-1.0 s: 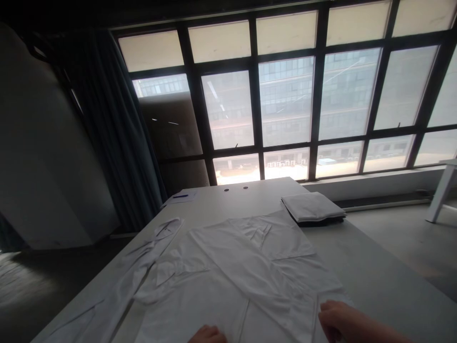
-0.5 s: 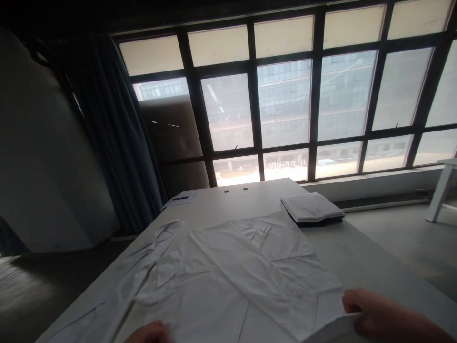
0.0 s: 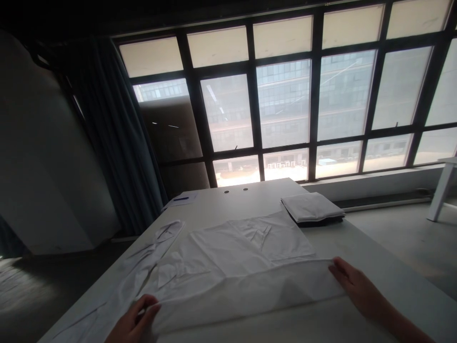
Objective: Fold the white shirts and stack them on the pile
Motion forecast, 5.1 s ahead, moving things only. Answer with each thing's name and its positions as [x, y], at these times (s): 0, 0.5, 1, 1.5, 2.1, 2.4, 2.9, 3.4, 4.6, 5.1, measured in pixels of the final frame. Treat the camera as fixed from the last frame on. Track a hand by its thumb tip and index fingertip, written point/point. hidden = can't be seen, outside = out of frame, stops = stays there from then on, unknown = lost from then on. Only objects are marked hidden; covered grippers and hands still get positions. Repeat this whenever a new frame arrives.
right hand: [329, 268]/[330, 273] [328, 264]/[324, 264] [326, 265]/[328, 268] [329, 265]/[329, 270] [330, 265]/[330, 264] [332, 267]/[330, 261] [332, 268]/[327, 267] [329, 268]/[328, 269] [270, 300]/[264, 273] [314, 286]/[310, 265]

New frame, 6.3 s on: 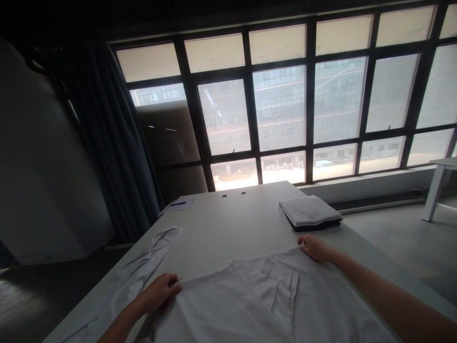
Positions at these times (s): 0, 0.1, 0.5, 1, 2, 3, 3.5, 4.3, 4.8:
white shirt: [257, 305] [257, 303] [255, 296] [261, 308] [264, 311] [253, 312] [256, 311] [258, 310] [260, 311]
left hand: [183, 284]/[176, 288] [185, 278]/[178, 283] [183, 266]/[179, 272] [174, 324]/[193, 305] [243, 308]/[246, 312] [242, 309]/[245, 281] [215, 293]/[212, 273] [178, 278]/[179, 282] [187, 271]/[187, 272]
right hand: [304, 247]/[299, 245] [302, 243]/[300, 244] [307, 229]/[306, 231] [335, 284]/[333, 286] [340, 285]/[331, 285] [253, 292]/[254, 266] [293, 277]/[293, 258] [334, 259]/[333, 259] [328, 263]/[321, 256]

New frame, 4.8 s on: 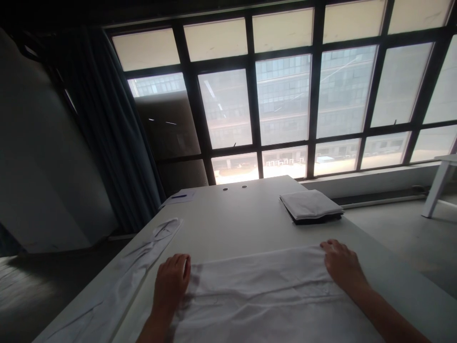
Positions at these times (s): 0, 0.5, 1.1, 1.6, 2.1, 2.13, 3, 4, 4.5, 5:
white shirt: [260, 298] [262, 299] [261, 295] [263, 294] [266, 296] [266, 296] [272, 293] [290, 294] [291, 296] [295, 295]
left hand: [189, 260]/[189, 260] [218, 281]/[215, 262] [216, 271]/[209, 255] [199, 267]/[193, 257] unknown
right hand: [328, 255]/[321, 248] [304, 273]/[300, 254] [254, 305]/[248, 271] [208, 318]/[215, 275] unknown

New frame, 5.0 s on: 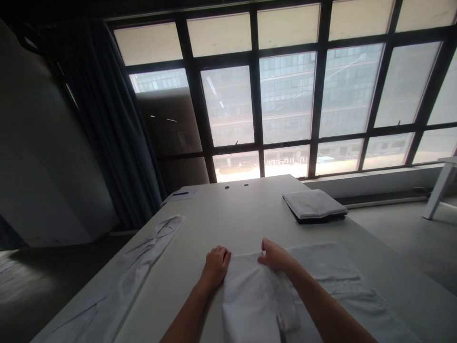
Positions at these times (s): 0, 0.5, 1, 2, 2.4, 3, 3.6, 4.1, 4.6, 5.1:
left hand: [229, 252]/[229, 258] [227, 272]/[229, 273] [234, 319]/[237, 293] [237, 339]/[244, 325] outside/[249, 316] outside/[245, 307] [228, 333]/[236, 300] [228, 254]/[229, 259] [229, 254]/[228, 260] [282, 328]/[267, 273]
right hand: [261, 261]/[262, 251] [264, 249]/[267, 245] [242, 321]/[243, 297] [264, 336]/[274, 338] [264, 339]/[278, 340] [264, 342]/outside outside [259, 254]/[262, 257] stops

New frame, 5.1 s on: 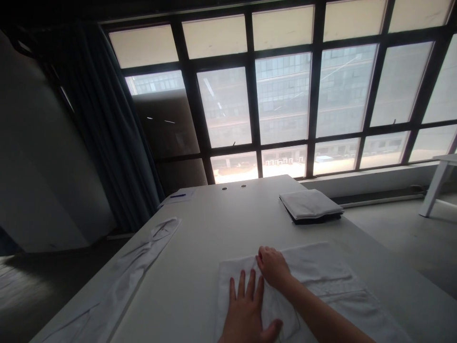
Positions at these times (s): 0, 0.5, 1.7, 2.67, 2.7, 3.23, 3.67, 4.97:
white shirt: [291, 296] [260, 292] [245, 290] [267, 291] [270, 290] [264, 291] [262, 295] [263, 302]
left hand: [277, 331]/[263, 276] [231, 294]/[231, 266] [228, 295]/[234, 272] unknown
right hand: [259, 256]/[260, 258] [293, 243]/[297, 241] [285, 259]/[270, 231] [270, 257]/[257, 221] [270, 257]/[257, 222] [253, 300]/[239, 254] [232, 313]/[226, 274] [267, 248]/[268, 253]

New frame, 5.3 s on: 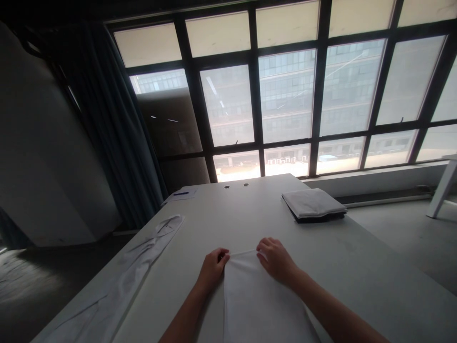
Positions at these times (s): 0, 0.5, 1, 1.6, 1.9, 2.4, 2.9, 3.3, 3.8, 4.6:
white shirt: [263, 297] [264, 299] [241, 268] [234, 255] [233, 255] [233, 255] [235, 258] [235, 256] [237, 252] [227, 256]
left hand: [228, 255]/[230, 254] [256, 292]/[259, 272] [230, 255]/[226, 248] [240, 290]/[247, 284] [220, 288]/[234, 280] [206, 285]/[215, 289] [211, 310]/[231, 292] [228, 296]/[235, 290] [217, 280]/[227, 275] [198, 262]/[206, 259]
right hand: [259, 255]/[256, 254] [261, 260]/[249, 250] [271, 241]/[271, 246] [251, 284]/[257, 272] [264, 277]/[256, 267] [271, 269]/[254, 264] [274, 272]/[255, 274] [264, 287]/[258, 275] [250, 278]/[247, 274] [265, 260]/[254, 248]

